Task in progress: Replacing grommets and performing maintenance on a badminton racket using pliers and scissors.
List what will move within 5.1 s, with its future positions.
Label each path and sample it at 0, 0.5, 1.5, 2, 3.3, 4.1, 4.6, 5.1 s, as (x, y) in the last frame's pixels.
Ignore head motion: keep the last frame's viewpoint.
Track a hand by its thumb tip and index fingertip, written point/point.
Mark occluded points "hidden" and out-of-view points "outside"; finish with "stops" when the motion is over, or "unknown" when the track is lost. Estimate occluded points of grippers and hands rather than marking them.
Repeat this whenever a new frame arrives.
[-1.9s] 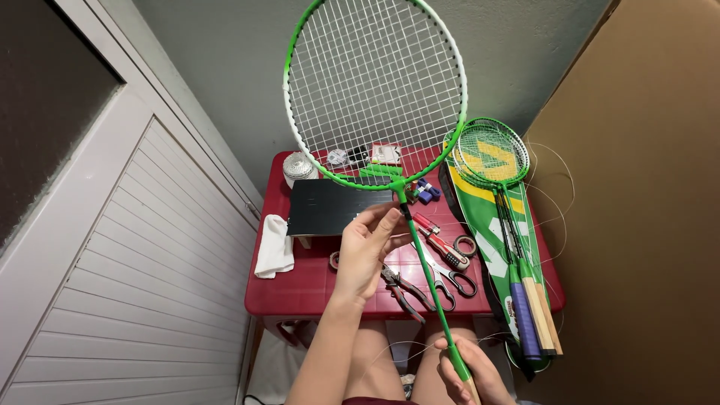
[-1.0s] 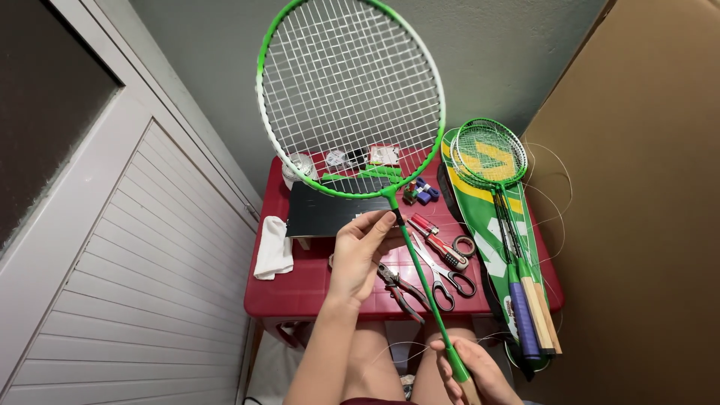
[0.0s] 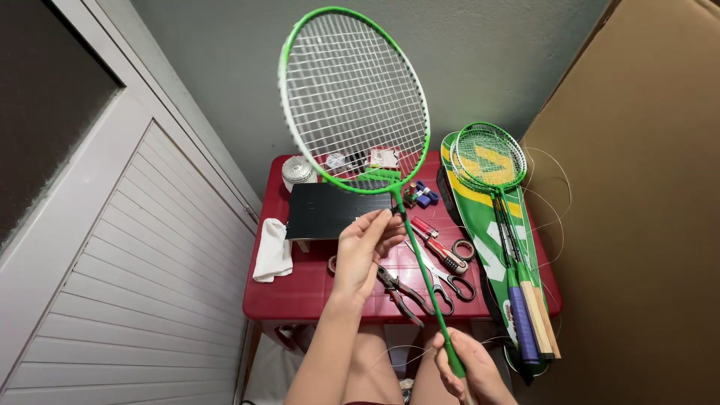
green and white badminton racket with bare wooden handle: (396, 188) (400, 190) (382, 193) (398, 191) (405, 191) (399, 201) (396, 196) (401, 202)
left hand: (383, 215)/(390, 214) (390, 216)/(394, 213) (379, 215)/(387, 220) (381, 220)/(388, 219) (410, 252)/(416, 239) (400, 254)/(407, 240) (394, 247)/(409, 242) (399, 249)/(398, 248)
right hand: (455, 335)/(436, 345) (460, 336)/(440, 347) (442, 340)/(424, 353) (444, 335)/(430, 331) (452, 231)/(430, 218) (408, 221)/(404, 225) (412, 213)/(400, 219) (405, 217)/(398, 225)

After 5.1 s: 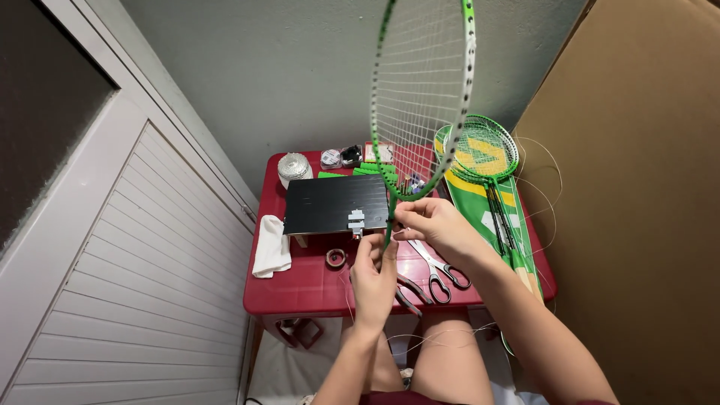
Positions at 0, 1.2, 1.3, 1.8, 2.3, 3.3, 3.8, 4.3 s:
green and white badminton racket with bare wooden handle: (394, 196) (386, 197) (389, 199) (355, 191) (350, 183) (377, 187) stops
left hand: (393, 243)/(392, 242) (385, 239)/(391, 236) (385, 239)/(390, 235) (358, 235)/(378, 245) (355, 234)/(380, 244) (375, 225)/(371, 215) (383, 220)/(376, 215) (377, 218)/(378, 213)
right hand: (399, 210)/(391, 219) (392, 216)/(382, 215) (393, 218)/(385, 219) (396, 215)/(387, 219) (402, 219)/(384, 219) (383, 230)/(384, 240) (387, 220)/(383, 236) (390, 220)/(385, 237)

